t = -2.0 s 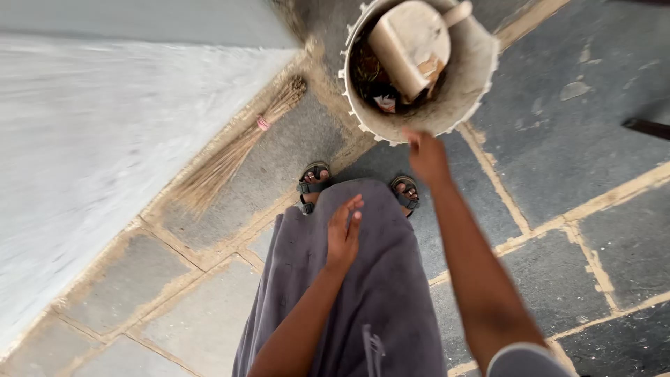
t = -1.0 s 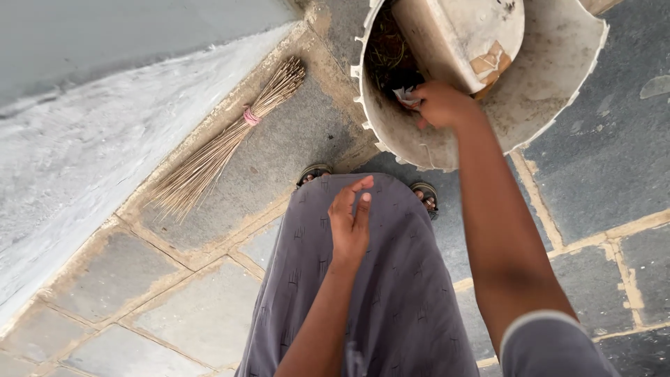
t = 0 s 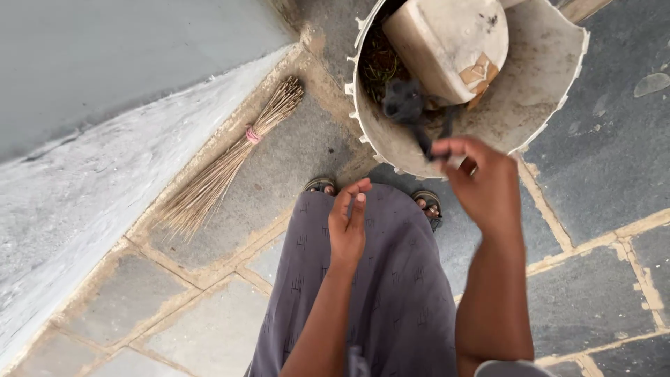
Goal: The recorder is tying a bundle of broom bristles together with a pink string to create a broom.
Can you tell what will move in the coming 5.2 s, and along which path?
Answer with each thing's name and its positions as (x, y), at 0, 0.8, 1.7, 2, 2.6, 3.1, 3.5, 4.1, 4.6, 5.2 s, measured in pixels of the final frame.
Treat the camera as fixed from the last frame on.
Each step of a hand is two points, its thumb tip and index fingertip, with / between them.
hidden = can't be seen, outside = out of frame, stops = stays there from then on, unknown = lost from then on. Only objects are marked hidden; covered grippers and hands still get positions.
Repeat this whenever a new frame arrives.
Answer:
stick broom with pink binding: (233, 157) (233, 157) (332, 247) (284, 340) hidden hidden hidden hidden hidden hidden
black cloth rag: (406, 107) (352, 202) (389, 267) (401, 331) outside outside outside outside outside outside
left hand: (360, 193)/(367, 182) (350, 221)/(340, 205) (399, 279)/(396, 262) (408, 304)/(410, 288) outside/(286, 374) outside outside outside outside outside
right hand: (442, 174)/(433, 164) (354, 142)/(347, 121) (461, 293)/(464, 267) (485, 342)/(472, 307) (366, 351)/(363, 293) unknown

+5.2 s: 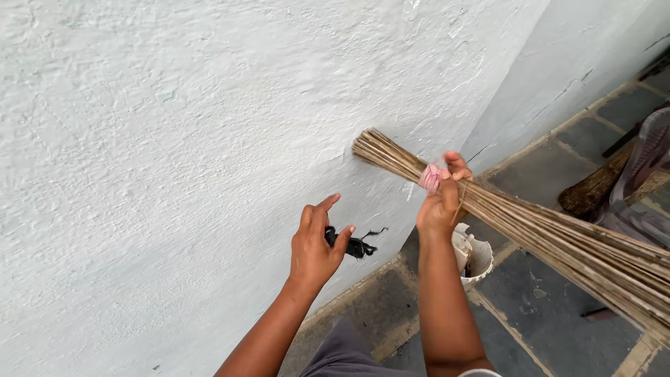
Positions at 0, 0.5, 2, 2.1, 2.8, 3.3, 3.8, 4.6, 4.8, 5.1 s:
stick broom with pink binding: (508, 218) (539, 234) (384, 211) (369, 204) (371, 210) (327, 199) (324, 207) (366, 222) (374, 221) (374, 227)
black cloth rag: (352, 245) (346, 250) (350, 300) (354, 298) (333, 300) (304, 294) (309, 281) (326, 294) (356, 289) (302, 314)
left hand: (353, 229)/(337, 197) (342, 245)/(346, 222) (337, 311)/(350, 285) (320, 298)/(326, 266) (315, 303)/(317, 278) (297, 290)/(292, 269) (291, 295)/(292, 273) (303, 310)/(307, 282) (302, 307)/(304, 282) (299, 305)/(302, 279)
right hand: (445, 175)/(457, 181) (476, 210)/(489, 213) (352, 283)/(357, 279) (360, 293)/(365, 290) (336, 298)/(326, 281) (410, 280)/(400, 268) (424, 271)/(423, 261) (351, 293)/(352, 281) (408, 275)/(400, 273) (448, 304)/(454, 288)

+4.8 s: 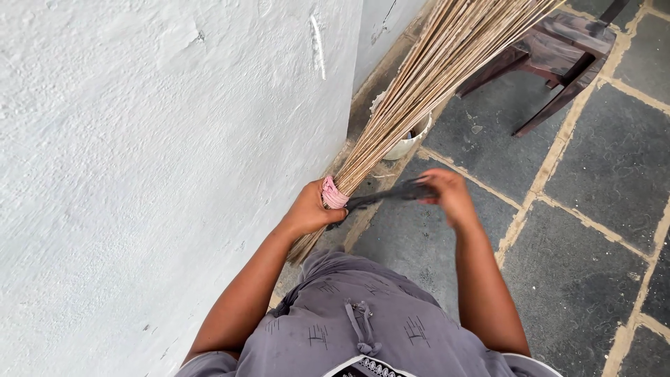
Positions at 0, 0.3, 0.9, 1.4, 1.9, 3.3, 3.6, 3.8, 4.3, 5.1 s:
stick broom with pink binding: (389, 124) (391, 127) (366, 123) (359, 110) (331, 109) (386, 124) (377, 121) (330, 129) (350, 129) (347, 136)
black cloth rag: (387, 195) (344, 219) (345, 198) (361, 174) (332, 164) (348, 198) (286, 213) (311, 228) (329, 226) (332, 213)
thin black cloth strip: hidden hidden hidden hidden hidden hidden (460, 185) (528, 206) (395, 203) (363, 201)
left hand: (343, 213)/(340, 195) (339, 210)/(337, 191) (342, 200)/(339, 175) (355, 184)/(351, 153) (316, 181)/(306, 160) (329, 193)/(329, 177) (339, 200)/(335, 181) (301, 215)/(297, 197) (329, 214)/(324, 196) (333, 209)/(324, 186)
right hand: (433, 177)/(425, 176) (478, 201)/(481, 186) (371, 197)/(360, 189) (346, 210)/(355, 192) (382, 192)/(384, 197) (463, 146)/(472, 167) (490, 145)/(492, 152) (540, 175)/(544, 184) (394, 188)/(389, 190) (351, 213)/(349, 200)

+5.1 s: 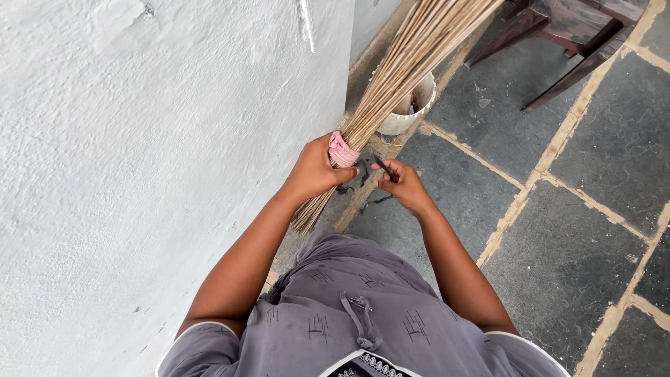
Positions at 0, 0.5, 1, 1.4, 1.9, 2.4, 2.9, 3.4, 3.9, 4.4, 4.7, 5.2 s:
stick broom with pink binding: (382, 96) (373, 84) (408, 87) (415, 80) (430, 98) (404, 127) (355, 253) (592, 249) outside outside outside outside
black cloth rag: (354, 176) (352, 199) (448, 80) hidden hidden hidden hidden hidden hidden hidden hidden hidden
thin black cloth strip: (386, 172) (381, 176) (492, 97) (405, 151) (392, 178) (367, 216) (408, 319) (653, 338) outside outside outside outside
left hand: (356, 172)/(350, 147) (362, 161)/(354, 132) (381, 169)/(372, 145) (382, 171)/(369, 152) (386, 189)/(382, 168) (350, 229)/(340, 201) (402, 356)/(382, 353) (641, 347)/(650, 356) outside outside outside outside
right hand: (372, 183)/(372, 169) (355, 213)/(358, 211) (483, 97)/(505, 71) (415, 156)/(409, 146) (393, 167)/(393, 158) (379, 218)/(377, 221) (427, 309)/(423, 303) outside/(658, 323) outside outside outside outside

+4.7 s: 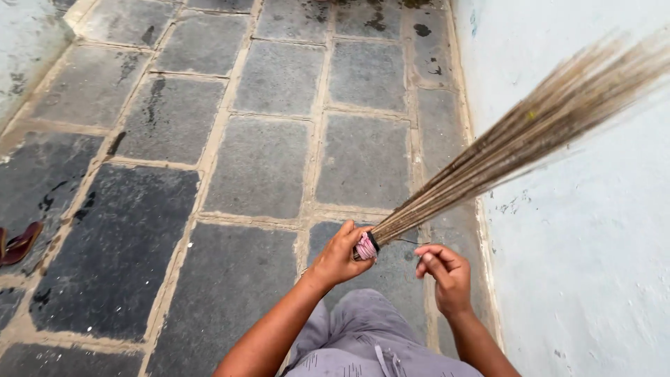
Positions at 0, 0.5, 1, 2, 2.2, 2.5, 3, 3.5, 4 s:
stick broom with pink binding: (461, 180) (409, 51) (393, 4) outside outside outside outside outside outside
thin black cloth strip: (375, 242) (360, 129) (353, 45) outside outside outside outside outside outside
left hand: (372, 261)/(374, 227) (362, 140)/(355, 101) (359, 61)/(351, 40) outside outside outside outside outside outside
right hand: (423, 253)/(414, 248) (373, 141)/(366, 143) (358, 44)/(362, 49) outside outside outside (539, 79)/(535, 76) (519, 79)/(527, 92) outside

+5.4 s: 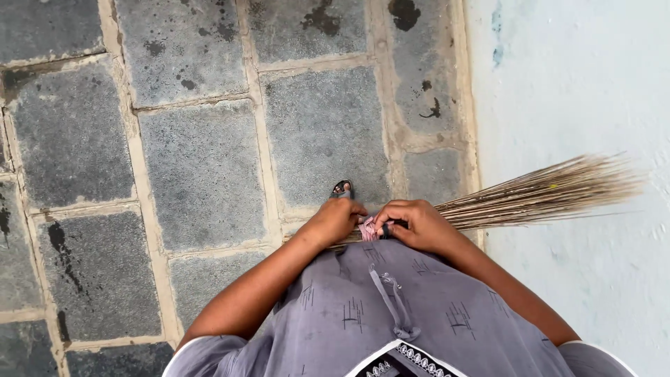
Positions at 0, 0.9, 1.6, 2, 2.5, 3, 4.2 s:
stick broom with pink binding: (455, 215) outside outside outside outside outside outside
thin black cloth strip: (385, 228) outside outside outside outside outside outside
left hand: (358, 217)/(363, 216) outside outside outside outside outside outside
right hand: (388, 230)/(380, 226) outside outside outside outside outside outside

